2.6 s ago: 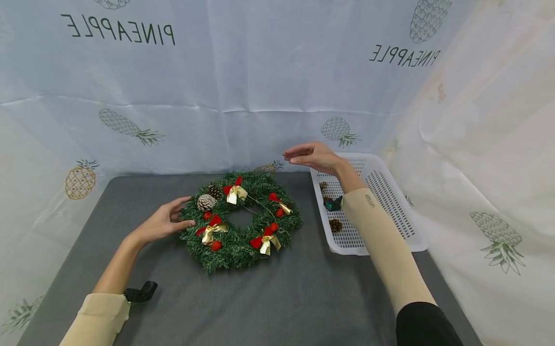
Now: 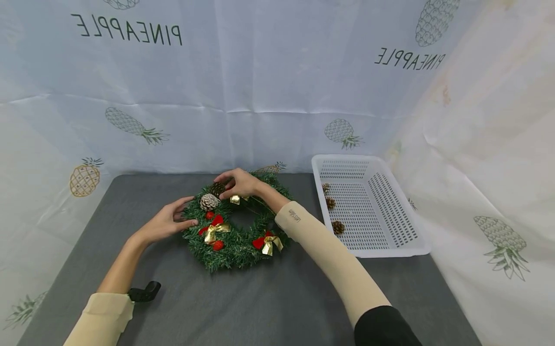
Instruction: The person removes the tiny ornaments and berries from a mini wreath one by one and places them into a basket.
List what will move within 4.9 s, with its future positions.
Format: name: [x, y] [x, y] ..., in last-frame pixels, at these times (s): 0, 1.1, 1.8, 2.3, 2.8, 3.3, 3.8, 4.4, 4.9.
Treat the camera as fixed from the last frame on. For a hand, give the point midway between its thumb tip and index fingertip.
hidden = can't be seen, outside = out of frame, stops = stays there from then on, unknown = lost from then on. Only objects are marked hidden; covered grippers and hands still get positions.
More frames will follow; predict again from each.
small brown pine cone: [218, 189] [236, 170] [269, 165] [304, 162] [331, 169] [338, 179] [338, 185] stops
right hand: [214, 190] [234, 172] [269, 165] [305, 162] [333, 169] [340, 179] [343, 182] [345, 179] [342, 170]

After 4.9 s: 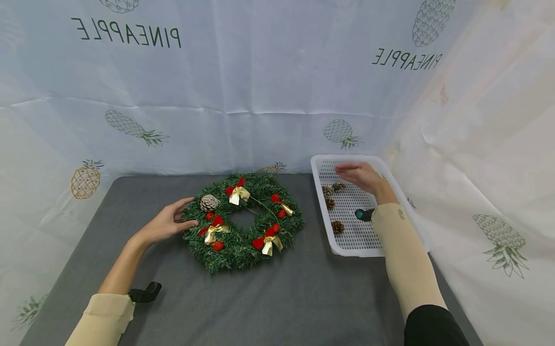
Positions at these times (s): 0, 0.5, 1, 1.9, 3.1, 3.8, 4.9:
right hand: [341, 169] [329, 163] [306, 161] [257, 176] [211, 201] [215, 204] [219, 195]

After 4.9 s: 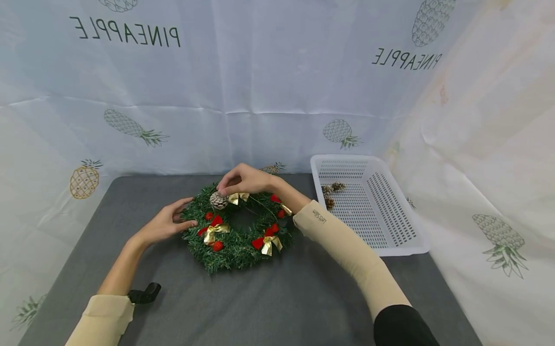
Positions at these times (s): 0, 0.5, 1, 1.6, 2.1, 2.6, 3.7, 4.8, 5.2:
white-tipped pine cone: [219, 200] [229, 199] [254, 190] [299, 173] [324, 176] [339, 178] [345, 195] [350, 199] [350, 199]
right hand: [218, 195] [232, 193] [257, 184] [304, 168] [332, 171] [352, 170] [354, 192] [345, 187] [337, 182]

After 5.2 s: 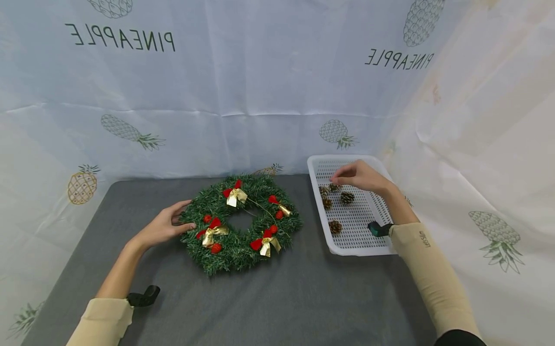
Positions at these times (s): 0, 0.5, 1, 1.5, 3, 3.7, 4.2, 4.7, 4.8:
right hand: [334, 182] [320, 181] [302, 184] [282, 189] [271, 198] stops

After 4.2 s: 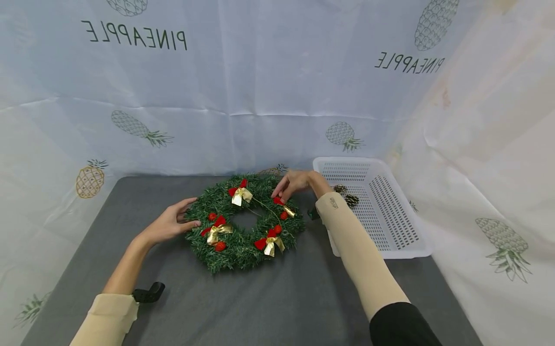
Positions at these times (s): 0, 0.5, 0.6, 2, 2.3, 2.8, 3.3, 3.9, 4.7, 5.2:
small red berry: [277, 199] [278, 197] [278, 196] [285, 181] [289, 177] [303, 174] [323, 177] [340, 190] [347, 204] [349, 209]
right hand: [277, 200] [277, 198] [276, 198] [283, 180] [288, 177] [302, 173] [323, 176] [343, 192] [350, 207] [350, 213]

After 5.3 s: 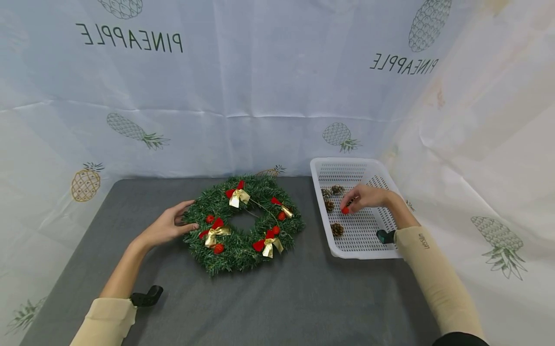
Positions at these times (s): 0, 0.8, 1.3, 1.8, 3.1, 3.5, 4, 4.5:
small red berry: [345, 210] [338, 223] [338, 223] [338, 223] [338, 223] hidden hidden hidden
right hand: [348, 213] [345, 207] [340, 199] [324, 197] [275, 225] [272, 227] [275, 231] [273, 232]

